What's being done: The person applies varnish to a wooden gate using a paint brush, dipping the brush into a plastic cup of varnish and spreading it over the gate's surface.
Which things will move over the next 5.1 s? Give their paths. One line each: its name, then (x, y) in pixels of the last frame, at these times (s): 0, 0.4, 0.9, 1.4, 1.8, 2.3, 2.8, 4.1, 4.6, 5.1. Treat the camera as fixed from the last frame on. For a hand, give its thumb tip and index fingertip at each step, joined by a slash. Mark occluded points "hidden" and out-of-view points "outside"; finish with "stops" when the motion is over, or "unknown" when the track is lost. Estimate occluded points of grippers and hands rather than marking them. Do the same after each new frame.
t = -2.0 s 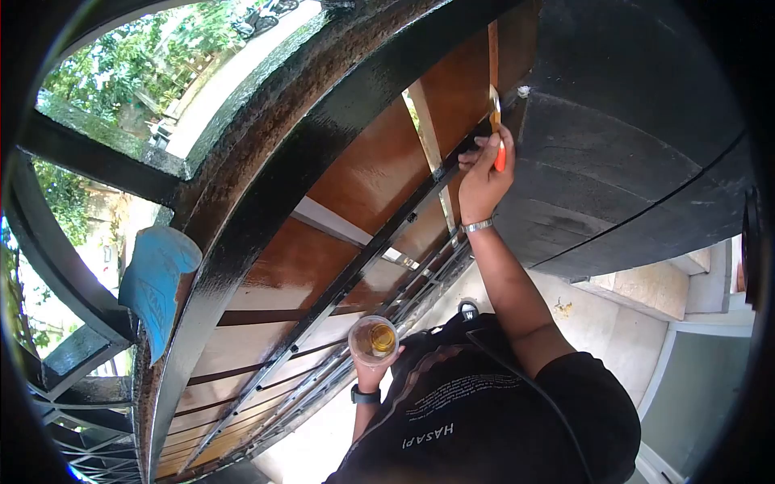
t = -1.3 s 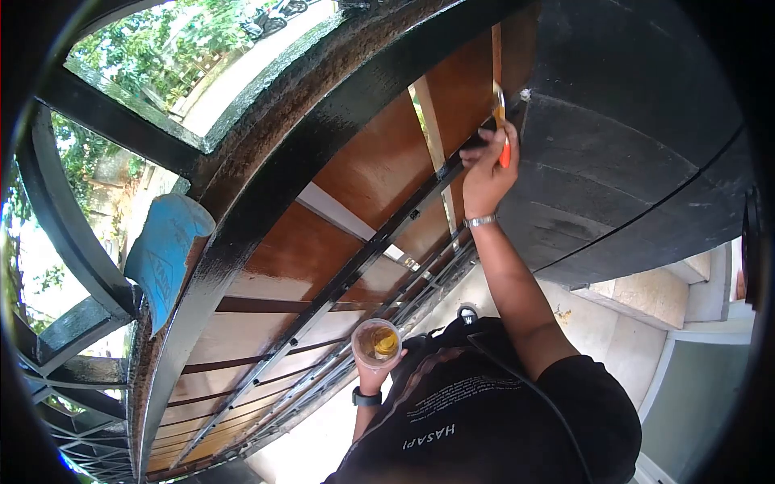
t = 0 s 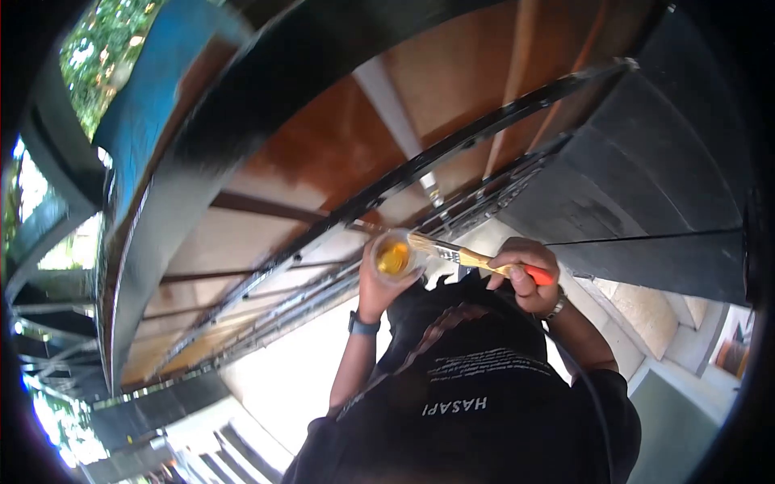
paint brush with orange-tipped handle: (478, 260) (448, 261) (444, 253) (453, 274) (461, 277) (425, 297) (510, 383) (672, 457) (627, 466) (546, 413)
clear plastic cup of varnish: (395, 257) (411, 256) (403, 259) (415, 265) (421, 264) (403, 264) (479, 315) (672, 424) (614, 428) (505, 376)
left hand: (420, 270)/(391, 236) (430, 272)/(403, 233) (430, 275)/(395, 237) (443, 281)/(410, 244) (443, 282)/(420, 243) (418, 292)/(408, 243) (481, 344)/(495, 301) (662, 438)/(682, 413) (617, 440)/(619, 417) (525, 390)/(500, 360)
right hand: (507, 266)/(492, 262) (463, 269)/(458, 259) (471, 239)/(458, 246) (478, 280)/(465, 277) (483, 285)/(472, 282) (433, 322)/(427, 309) (511, 399)/(513, 388) (660, 468)/(668, 465) (629, 475)/(631, 468) (563, 426)/(557, 413)

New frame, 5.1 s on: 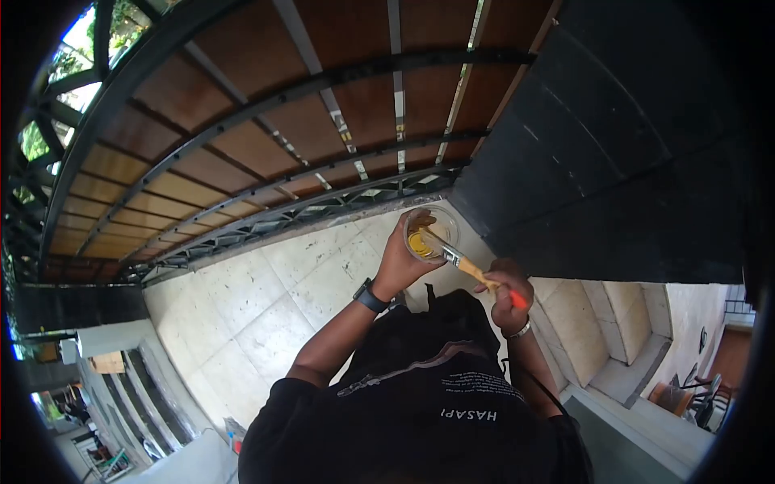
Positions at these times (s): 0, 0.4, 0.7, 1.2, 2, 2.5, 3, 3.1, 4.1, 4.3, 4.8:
paint brush with orange-tipped handle: (471, 269) (486, 161) (492, 102) (519, 58) (526, 28) (517, 69) (516, 29) (507, 45) (490, 18) outside (480, 46)
clear plastic cup of varnish: (429, 235) (445, 142) (443, 90) (414, 90) (392, 106) stops
left hand: (447, 259)/(426, 212) (467, 161)/(440, 126) (462, 108)/(441, 76) (426, 113)/(420, 76) (400, 128)/(400, 93) (398, 133)/(400, 97) (398, 133)/(400, 98) (398, 133)/(400, 99) (396, 126)/(392, 92) stops
right hand: (491, 289)/(483, 275) (515, 162)/(498, 159) (518, 112)/(505, 102) (543, 85)/(533, 72) (546, 57)/(536, 42) (531, 88)/(522, 80) (538, 50)/(526, 40) (527, 61)/(515, 54) (487, 34)/(488, 24) (499, 12)/outside (479, 65)/(479, 53)

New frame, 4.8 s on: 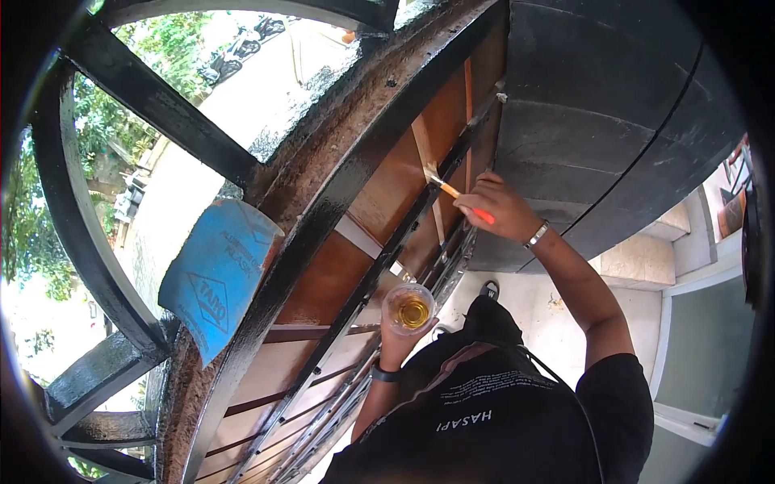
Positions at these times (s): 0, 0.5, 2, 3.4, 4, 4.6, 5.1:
paint brush with orange-tipped handle: (451, 190) (485, 112) (482, 161) (453, 185) (449, 185) (449, 171) (474, 140)
left hand: (436, 321)/(405, 290) (439, 321)/(410, 290) (431, 325)/(405, 294) (431, 327)/(401, 298) (434, 329)/(400, 300) (433, 333)/(398, 304) (437, 337)/(402, 305)
right hand: (464, 212)/(457, 202) (487, 141)/(485, 121) (492, 182)/(490, 170) (470, 201)/(465, 190) (466, 193)/(459, 186) (461, 189)/(454, 184) (487, 166)/(482, 157)

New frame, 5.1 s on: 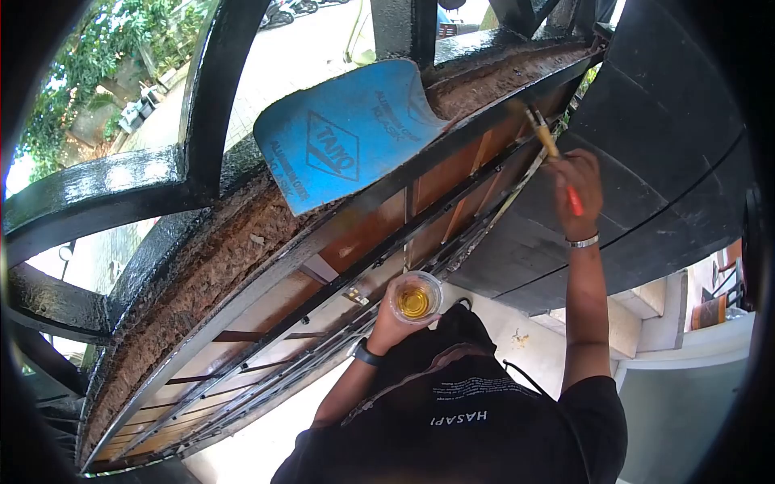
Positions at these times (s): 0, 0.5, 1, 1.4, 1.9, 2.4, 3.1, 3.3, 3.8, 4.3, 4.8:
paint brush with orange-tipped handle: (550, 145) (495, 209) (471, 225) (501, 200) (478, 228) (504, 293) (493, 210) (509, 203) (495, 210) (502, 330) hidden
clear plastic cup of varnish: (415, 299) (413, 303) (410, 307) (411, 310) (420, 338) (461, 403) (421, 429) (418, 412) (425, 400) (453, 417) (480, 435)
right hand: (552, 169)/(553, 160) (510, 232)/(505, 223) (476, 234)/(476, 226) (501, 217)/(502, 208) (488, 226)/(480, 223) (519, 293)/(509, 288) (503, 209)/(494, 203) (525, 218)/(514, 205) (510, 218)/(498, 213) (510, 323)/(503, 324) (517, 403)/(518, 403)

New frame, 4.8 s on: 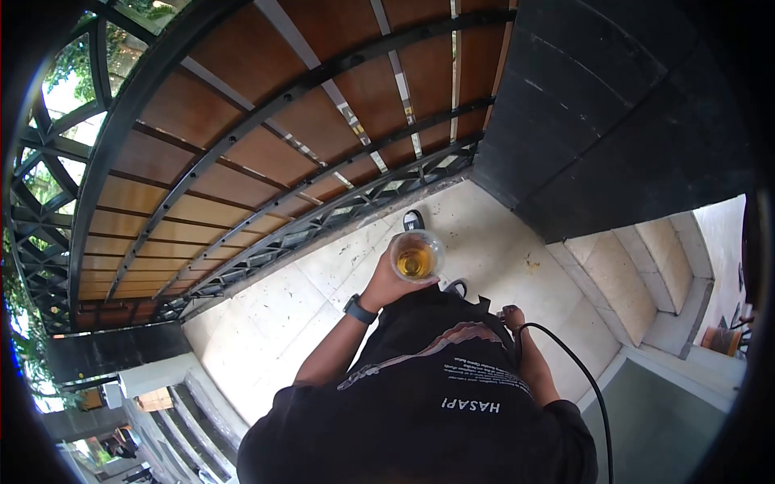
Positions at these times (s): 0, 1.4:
left hand: (435, 282)/(418, 237) (443, 282)/(433, 229)
right hand: (499, 309)/(501, 311) (530, 207)/(521, 204)

